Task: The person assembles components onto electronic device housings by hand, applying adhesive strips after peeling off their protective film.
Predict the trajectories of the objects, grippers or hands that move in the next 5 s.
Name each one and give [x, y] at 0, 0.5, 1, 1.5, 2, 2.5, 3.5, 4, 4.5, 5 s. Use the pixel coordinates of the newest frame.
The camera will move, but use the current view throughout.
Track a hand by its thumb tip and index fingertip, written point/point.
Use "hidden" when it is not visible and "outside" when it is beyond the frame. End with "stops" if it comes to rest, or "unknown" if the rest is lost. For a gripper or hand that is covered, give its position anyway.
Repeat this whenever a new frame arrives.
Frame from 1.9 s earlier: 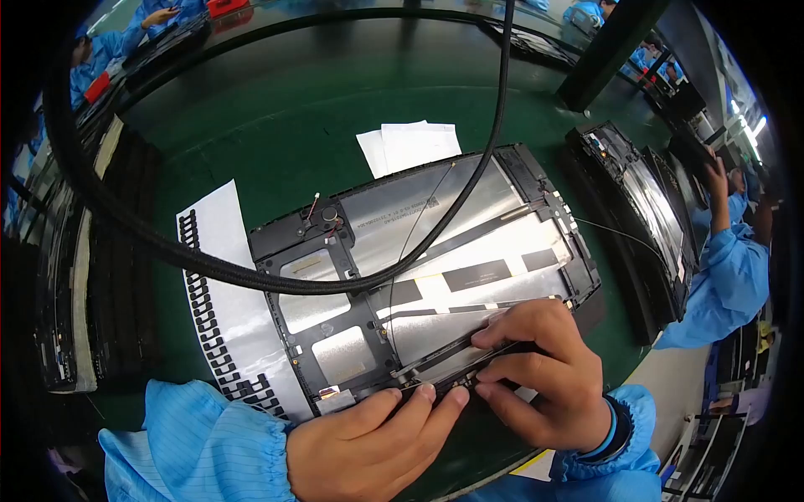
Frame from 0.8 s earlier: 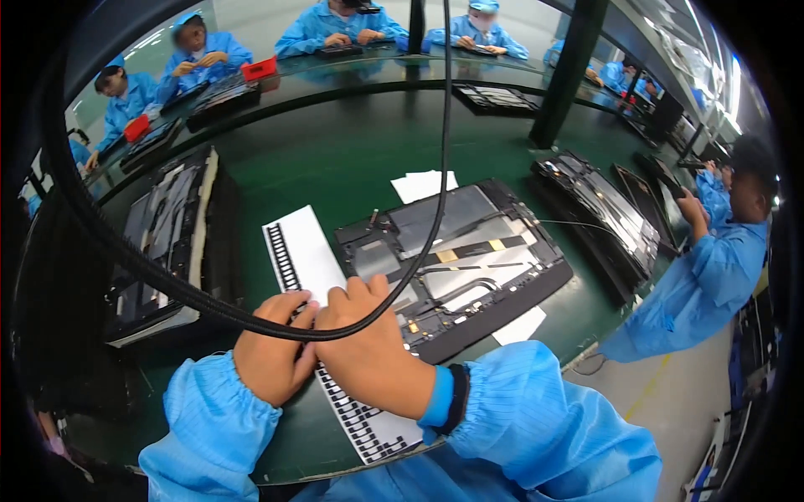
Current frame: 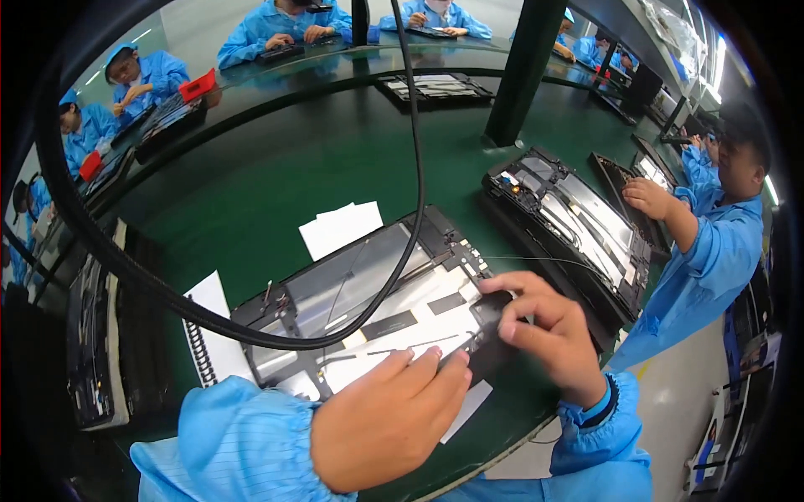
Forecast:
black tablet housing with silver interior: [374, 314] [355, 316] [351, 315] [344, 323] [353, 316] [425, 273] [449, 338] [484, 338] [384, 258] [350, 298]
left hand: [423, 421]/[456, 374] [403, 457]/[432, 421] [438, 453]/[463, 408] [419, 474]/[446, 423] [421, 450]/[448, 406] [382, 365]/[426, 342] [391, 344]/[384, 303] [438, 299]/[437, 281] [345, 236]/[351, 230] [301, 277]/[303, 271]
right hand: [504, 332]/[503, 330] [505, 379]/[508, 373] [491, 375]/[494, 369] [496, 396]/[496, 380] [491, 374]/[487, 366] outside [530, 383]/[557, 313] [570, 323]/[575, 297] [437, 220]/[452, 213] [387, 266]/[413, 264]

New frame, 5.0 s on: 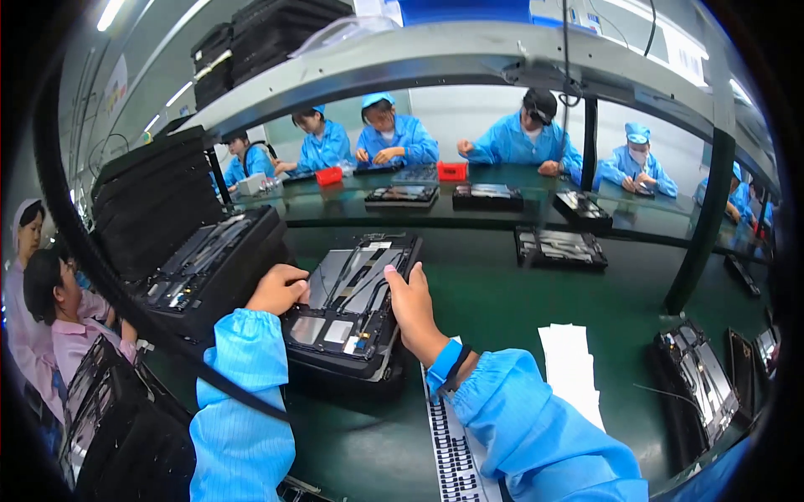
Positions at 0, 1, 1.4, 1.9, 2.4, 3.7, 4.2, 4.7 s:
black tablet housing with silver interior: [352, 299] [185, 188] stops
black tablet housing with silver interior: [560, 247] [560, 247] [362, 156] [383, 188] [459, 110] [494, 364] stops
long white sheet of black adhesive strips: [455, 439] [320, 328] [341, 385] stops
pile of white backing papers: [572, 370] [437, 289] [467, 273] stops
left hand: [303, 277]/[305, 271] [314, 356]/[331, 306] [323, 166]/[313, 155] [341, 197]/[304, 186] [390, 80]/[352, 84] [309, 458]/[314, 449] [316, 471]/[323, 463] [308, 477]/[316, 470]
right hand: [389, 266]/[415, 264] [431, 351]/[434, 297] [425, 208]/[443, 201] [432, 185]/[452, 198] [553, 111]/[547, 116] [515, 501]/[510, 497] [513, 471]/[511, 464] [519, 449]/[522, 441]

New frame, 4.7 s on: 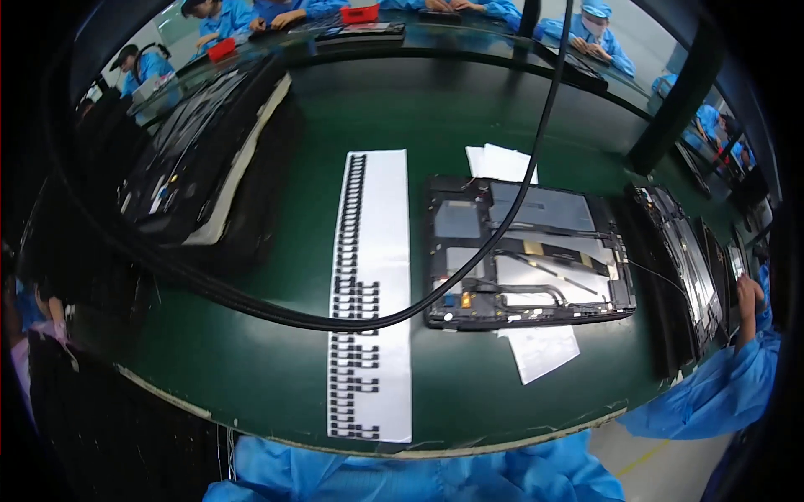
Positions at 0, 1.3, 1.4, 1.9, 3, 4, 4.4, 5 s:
black tablet housing with silver interior: [528, 255] [528, 255] [528, 255] [440, 279] [437, 276] [528, 265] [528, 265] [357, 308]
small black adhesive strip: hidden hidden [477, 379] [478, 392] [480, 398] hidden hidden hidden
left hand: [308, 477]/[316, 471] [310, 412]/[326, 386] [300, 432]/[316, 411] [394, 434]/[424, 418] [420, 466]/[442, 423] [367, 396]/[363, 332] [283, 424]/[267, 365] [394, 432]/[419, 415]
right hand: [519, 450]/[522, 442] [390, 369]/[402, 373] [496, 388]/[507, 384] [489, 395]/[498, 389] [496, 413]/[499, 397] [403, 370]/[413, 365] [348, 454]/[341, 432] [497, 387]/[499, 385]

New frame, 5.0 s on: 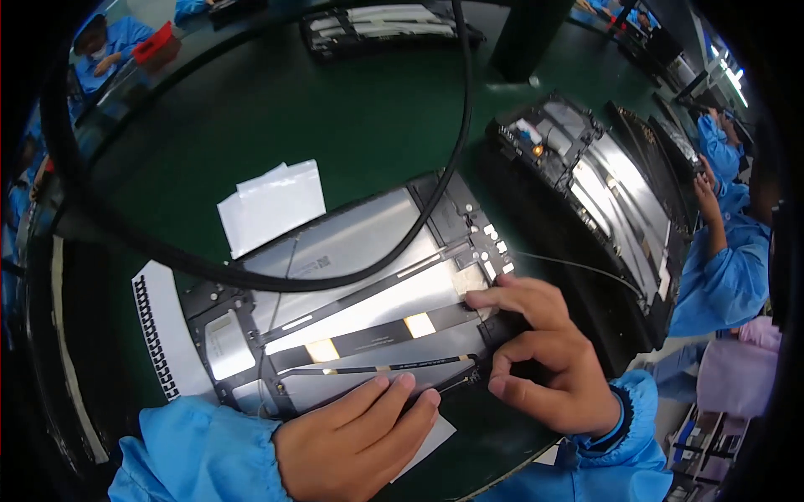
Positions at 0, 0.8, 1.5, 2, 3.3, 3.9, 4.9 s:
black tablet housing with silver interior: [358, 307] [370, 299] [363, 300] [351, 309] [256, 216] [34, 370] [43, 390]
left hand: [396, 432]/[421, 414] [457, 436]/[469, 412] [462, 434]/[472, 403] [410, 432]/[450, 398] [158, 14]/[181, 70] unknown
right hand: [499, 386]/[501, 384] [513, 390]/[515, 375] [499, 396]/[502, 378] [508, 390]/[513, 381] [390, 383]/[560, 237] unknown

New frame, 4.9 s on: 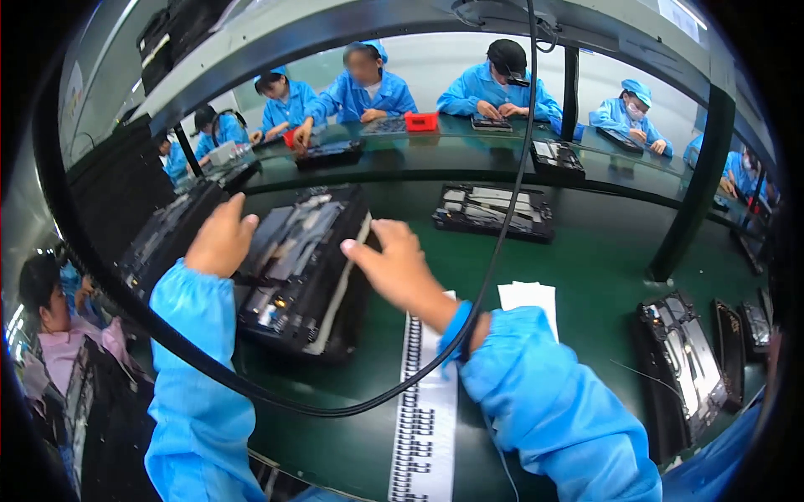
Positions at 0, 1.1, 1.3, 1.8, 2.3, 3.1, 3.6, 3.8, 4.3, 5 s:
black tablet housing with silver interior: [494, 211] [467, 214] [465, 217] [475, 211] [556, 210] [537, 384] [524, 375] [524, 375] [524, 378] [520, 380]
left hand: [249, 216]/[240, 197] [432, 211]/[415, 200] [431, 215]/[403, 203] [438, 208]/[408, 196] [493, 212]/[459, 189] [410, 444]/[425, 404] [411, 437]/[424, 398] [408, 434]/[424, 397] [462, 460]/[483, 455] [468, 452]/[481, 447]
right hand: [343, 251]/[370, 225] [568, 213]/[565, 217] [502, 235]/[522, 231] [508, 228]/[531, 209] [640, 222]/[639, 214] [606, 399]/[609, 384] [437, 431]/[442, 421] [425, 431]/[429, 424] [548, 445]/[552, 439] [533, 447]/[540, 441]

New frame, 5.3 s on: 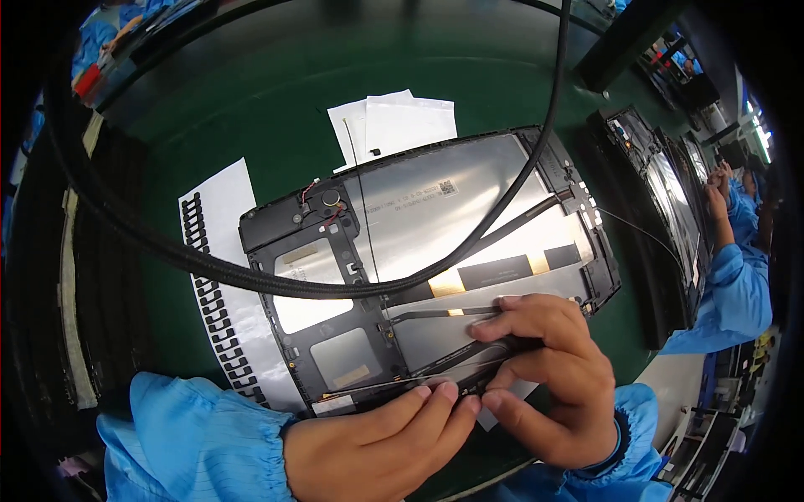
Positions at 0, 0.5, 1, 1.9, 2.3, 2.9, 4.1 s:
left hand: [423, 453]/[437, 414] [428, 454]/[447, 409] [434, 462]/[448, 406] [300, 459]/[299, 430] [307, 457]/[307, 429] [487, 408]/[511, 383] [563, 386]/[571, 341]
right hand: [494, 405]/[502, 387] [495, 410]/[498, 390] [499, 402]/[499, 399] [335, 494]/[341, 483] [493, 460]/[497, 456] [582, 343]/[588, 330] [571, 358]/[583, 328]

